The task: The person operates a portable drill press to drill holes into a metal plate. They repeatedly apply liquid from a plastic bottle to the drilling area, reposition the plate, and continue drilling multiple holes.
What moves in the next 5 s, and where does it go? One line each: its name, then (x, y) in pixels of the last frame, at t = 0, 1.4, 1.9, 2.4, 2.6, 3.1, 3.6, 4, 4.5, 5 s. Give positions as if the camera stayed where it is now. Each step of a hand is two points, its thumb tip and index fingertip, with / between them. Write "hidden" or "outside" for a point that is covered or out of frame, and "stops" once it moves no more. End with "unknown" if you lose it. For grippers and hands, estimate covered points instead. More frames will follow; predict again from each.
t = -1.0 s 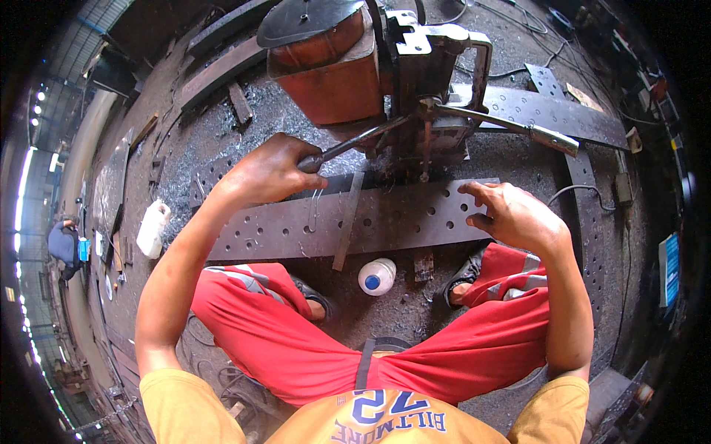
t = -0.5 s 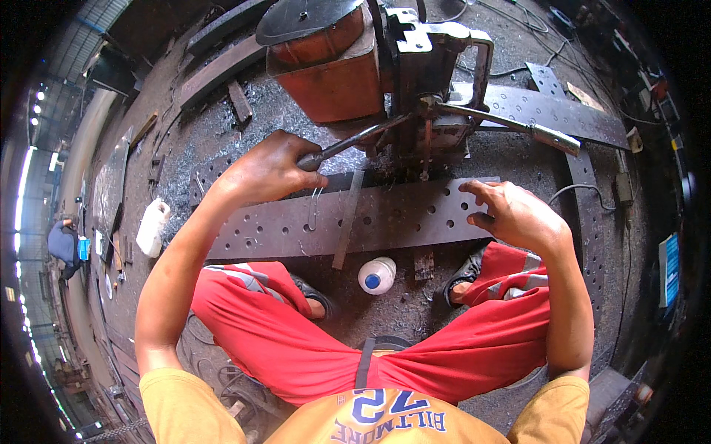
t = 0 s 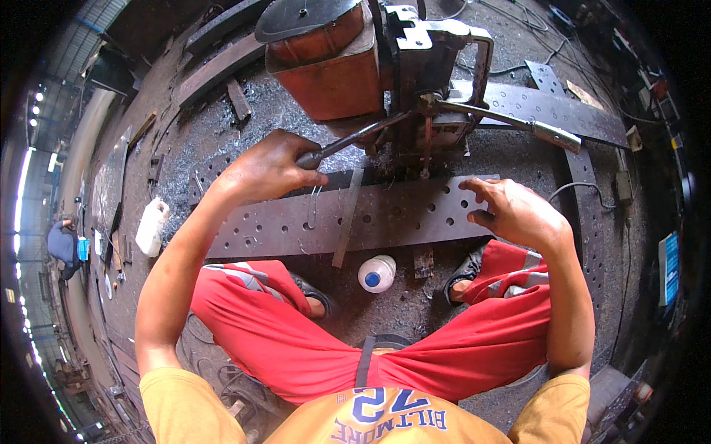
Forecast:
left hand: (326, 181)/(307, 166) (325, 182)/(306, 169) (325, 182)/(306, 167) (324, 181)/(306, 168) (325, 181)/(306, 168) (326, 181)/(305, 171) (321, 181)/(305, 165) (306, 187)/(293, 170) (306, 185)/(290, 176) (324, 183)/(311, 163)
right hand: (474, 217)/(465, 185) (473, 218)/(468, 188) (473, 218)/(467, 187) (474, 216)/(465, 186) (473, 217)/(465, 186) (476, 217)/(468, 186) (474, 217)/(466, 186) (459, 216)/(462, 196) (455, 216)/(460, 195) (471, 218)/(468, 188)

